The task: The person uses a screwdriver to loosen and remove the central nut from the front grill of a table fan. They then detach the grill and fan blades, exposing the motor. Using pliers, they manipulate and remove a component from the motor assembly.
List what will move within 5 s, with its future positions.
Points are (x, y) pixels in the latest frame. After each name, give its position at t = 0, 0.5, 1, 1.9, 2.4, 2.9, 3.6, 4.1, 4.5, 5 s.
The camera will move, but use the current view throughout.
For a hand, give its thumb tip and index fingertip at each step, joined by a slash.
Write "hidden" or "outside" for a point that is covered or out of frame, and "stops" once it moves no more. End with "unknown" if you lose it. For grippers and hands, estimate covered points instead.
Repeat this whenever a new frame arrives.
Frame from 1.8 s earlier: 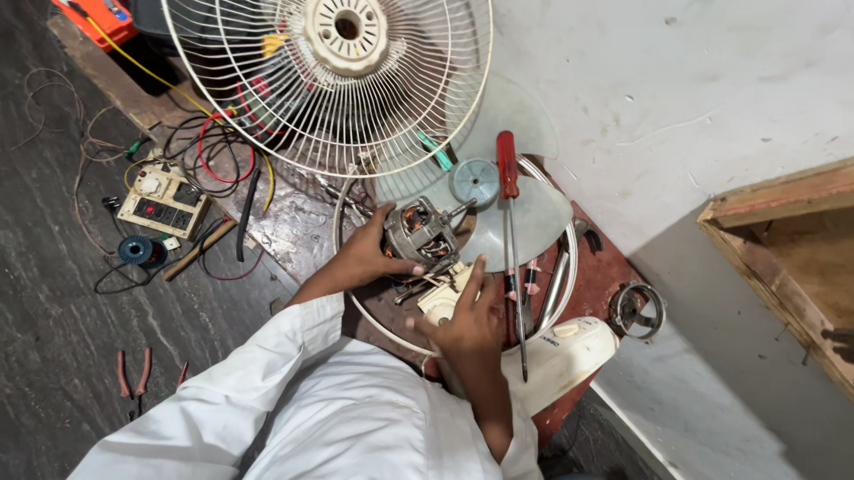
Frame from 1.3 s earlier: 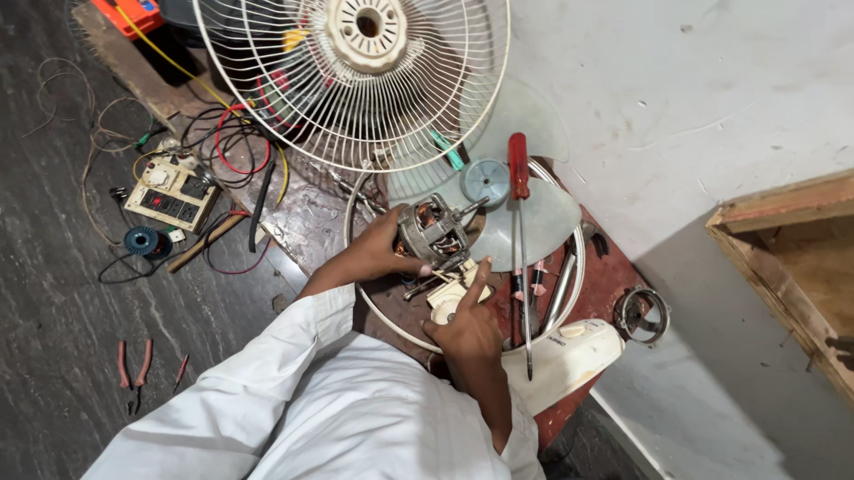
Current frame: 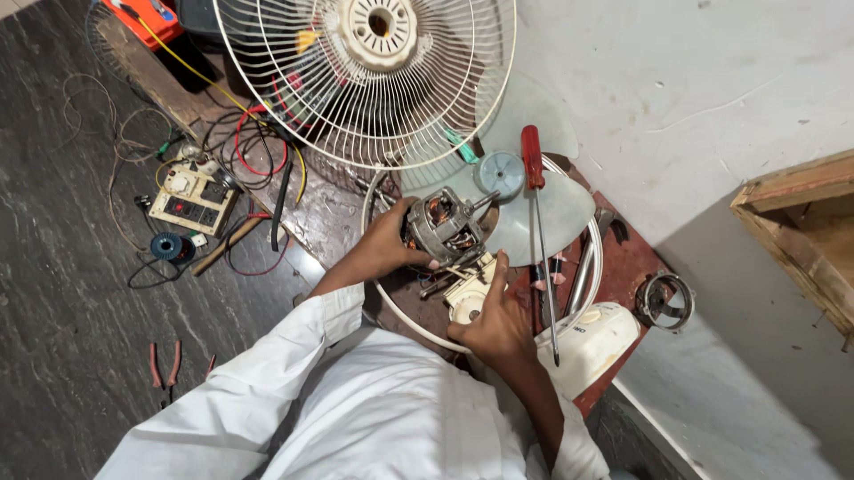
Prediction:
fan motor with cream plastic stand: (446, 229) (436, 226) (444, 230) (436, 253) (469, 334) (478, 363) (516, 392) (510, 394) (543, 410) (576, 427)
white plastic grill ring: (414, 327) (405, 324) (502, 266) (553, 116) (542, 119) (543, 187) (544, 238) (485, 351) (500, 343) (515, 348)
long red-handled screwdriver: (539, 220) (539, 220) (609, 202) stops
left hand: (435, 266)/(418, 198) (374, 269)/(382, 282) (357, 202)/(365, 219) (365, 139)/(371, 140) (350, 136)/(359, 137) (357, 164)/(390, 180) (376, 187)/(399, 205) (482, 368)/(487, 314) (549, 374)/(537, 357) (577, 377)/(570, 377)
right hand: (457, 326)/(511, 250) (435, 309)/(500, 246) (531, 373)/(610, 376) (455, 361)/(481, 318) (540, 439)/(499, 438) (516, 478)/(478, 475) outside/(481, 466) outside/(477, 469) outside/(503, 476) outside

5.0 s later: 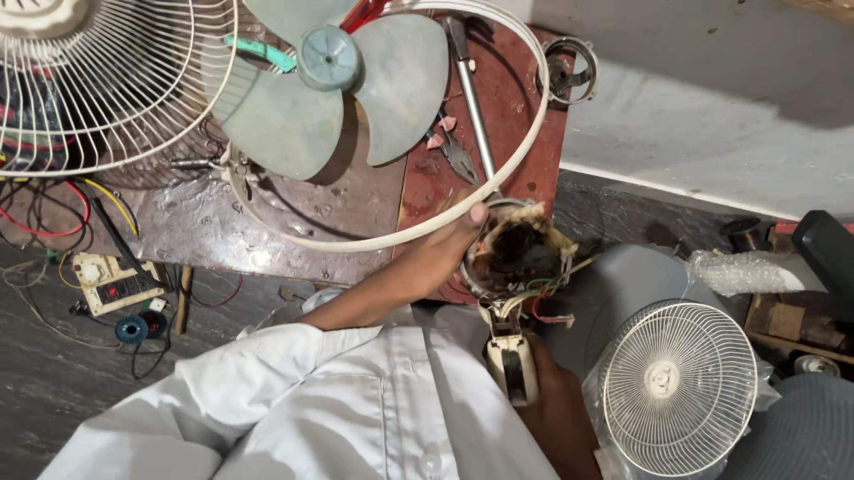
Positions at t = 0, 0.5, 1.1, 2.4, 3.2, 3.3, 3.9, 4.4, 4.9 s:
fan motor with cream plastic stand: (515, 253) (470, 261) (483, 263) (478, 260) (440, 239) (443, 230) (426, 211) (428, 206) (435, 203)
white plastic grill ring: (407, 236) (412, 272) (400, 270) (394, 270) (373, 264) (373, 256) (377, 285) (389, 286) (377, 271)
left hand: (472, 219)/(484, 215) (440, 224)/(462, 225) (466, 227)/(470, 219) (462, 217)/(468, 210) (438, 216)/(434, 189) (440, 210)/(431, 184) (411, 193)/(397, 178) (408, 182)/(399, 176) (418, 188)/(400, 169)
right hand: (496, 377)/(516, 327) (477, 372)/(494, 320) (475, 370)/(489, 323) (475, 366)/(497, 317) (482, 345)/(481, 289) (492, 347)/(489, 283) (497, 278)/(491, 226) (484, 259)/(490, 208) (496, 266)/(492, 219)

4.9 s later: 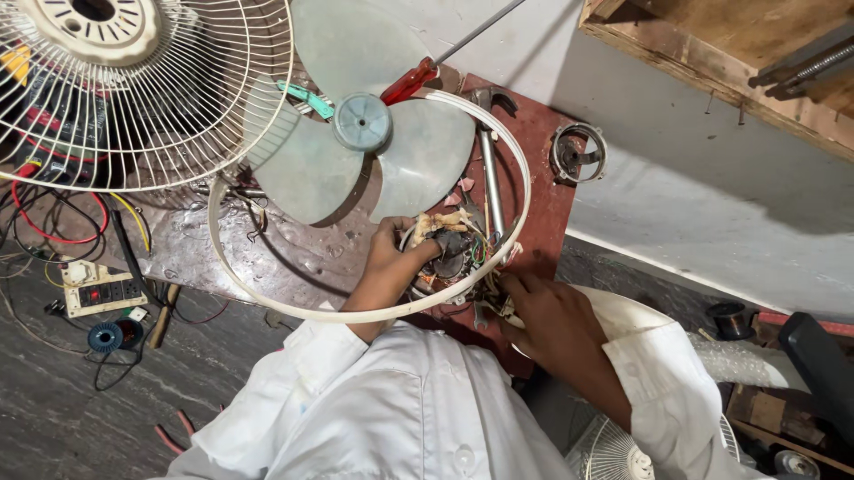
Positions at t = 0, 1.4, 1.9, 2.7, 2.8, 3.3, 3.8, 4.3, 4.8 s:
fan motor with cream plastic stand: (450, 257) (627, 337) (442, 267) (333, 283) (333, 281) (336, 275) (325, 271) (354, 264) (360, 265)
white plastic grill ring: (384, 313) (443, 309) (242, 273) stops
left hand: (437, 241)/(422, 219) (410, 325)/(417, 293) (421, 328)/(398, 230) (315, 279)/(310, 269) (319, 283)/(312, 271) (322, 315)/(325, 305) (323, 314)/(330, 319) (328, 318)/(337, 313) (333, 318)/(340, 311)
right hand: (499, 327)/(501, 280) (653, 479)/(670, 417) (534, 350)/(525, 304) (379, 268)/(360, 242) (357, 262)/(330, 241) (308, 277)/(308, 234) (317, 269)/(319, 229) (417, 177)/(419, 159) (436, 191)/(442, 177)

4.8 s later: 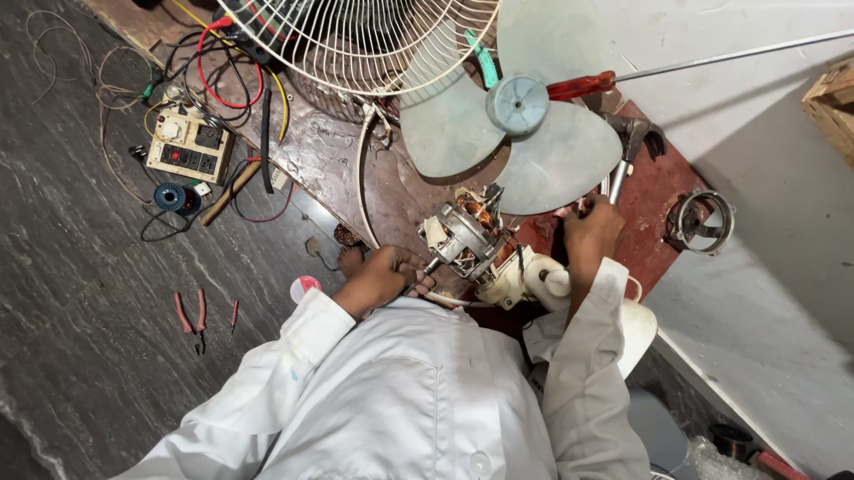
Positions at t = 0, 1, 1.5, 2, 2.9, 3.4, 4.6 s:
fan motor with cream plastic stand: (464, 240) (475, 231) (479, 232) (481, 232) (484, 232) (490, 235) (477, 241)
left hand: (418, 274)/(425, 270) (426, 279)/(421, 276) (429, 276)/(435, 285) (425, 277)/(432, 283) (427, 276)/(436, 282) (430, 279)/(438, 284) (499, 246)/(463, 171)
right hand: (574, 211)/(586, 201) (442, 282)/(434, 275) (437, 276)/(432, 278) (437, 277)/(434, 277) (443, 274)/(442, 271) (450, 275)/(441, 274) (484, 241)/(513, 201)

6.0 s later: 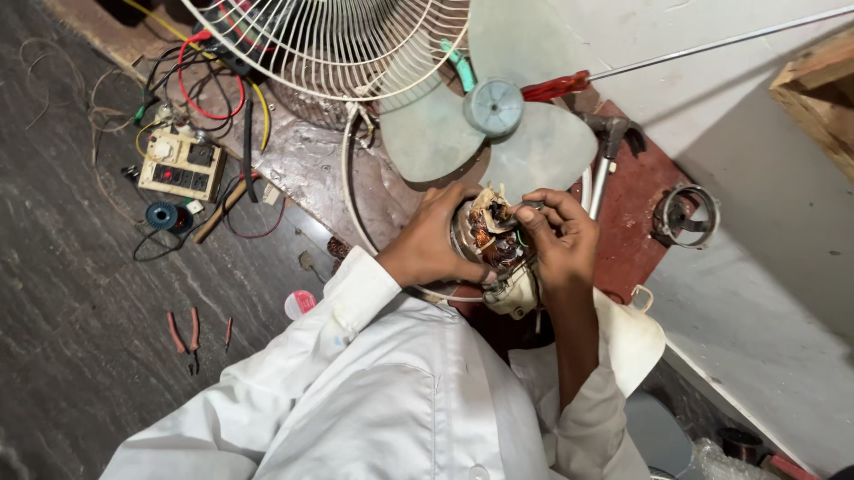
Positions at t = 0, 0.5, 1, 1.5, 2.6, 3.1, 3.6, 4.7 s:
fan motor with cream plastic stand: (488, 235) (486, 239) (481, 243) (485, 242) (473, 250) (473, 248) (479, 238) (461, 233)
metal claw hammer: (604, 167) (604, 167) (604, 167) (604, 167) (625, 185) (745, 174) (562, 330) (538, 353)
left hand: (484, 277)/(477, 192) (473, 279)/(479, 204) (463, 283)/(478, 212) (462, 280)/(484, 204) (450, 282)/(488, 219) (451, 281)/(473, 224) (467, 262)/(489, 213) (476, 220)/(485, 200)
right hand: (524, 208)/(524, 197) (513, 213)/(517, 205) (506, 214)/(513, 207) (526, 233)/(522, 217) (609, 170)/(616, 173) (682, 216)/(713, 214) (529, 367)/(523, 362) (488, 373)/(481, 373)

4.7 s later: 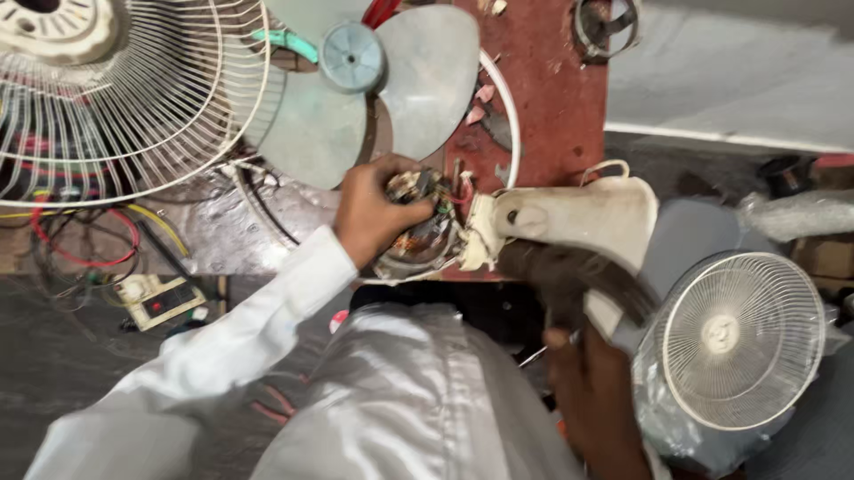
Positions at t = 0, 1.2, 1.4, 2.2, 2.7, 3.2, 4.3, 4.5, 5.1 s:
fan motor with cream plastic stand: (424, 224) (419, 256) (417, 253) (455, 228) (454, 225) (455, 228) (440, 247) (440, 255) (439, 247)
metal claw hammer: (567, 287) (498, 276) (483, 265) (501, 243) (510, 253) (521, 282) (469, 293) (466, 292) (463, 285)
left hand: (427, 203)/(422, 178) (418, 286)/(425, 199) (414, 285)/(422, 201) (423, 261)/(466, 178) (418, 252)/(465, 184) (428, 260)/(477, 202) (425, 295)/(451, 233) (423, 296)/(448, 234) (436, 293)/(443, 221)
right hand: (538, 332)/(533, 331) (467, 295)/(477, 278) (444, 303)/(466, 289) (464, 264)/(469, 253) (479, 272)/(490, 247) (488, 302)/(491, 281) (479, 312)/(489, 282) (480, 319)/(479, 290) (496, 322)/(477, 280)

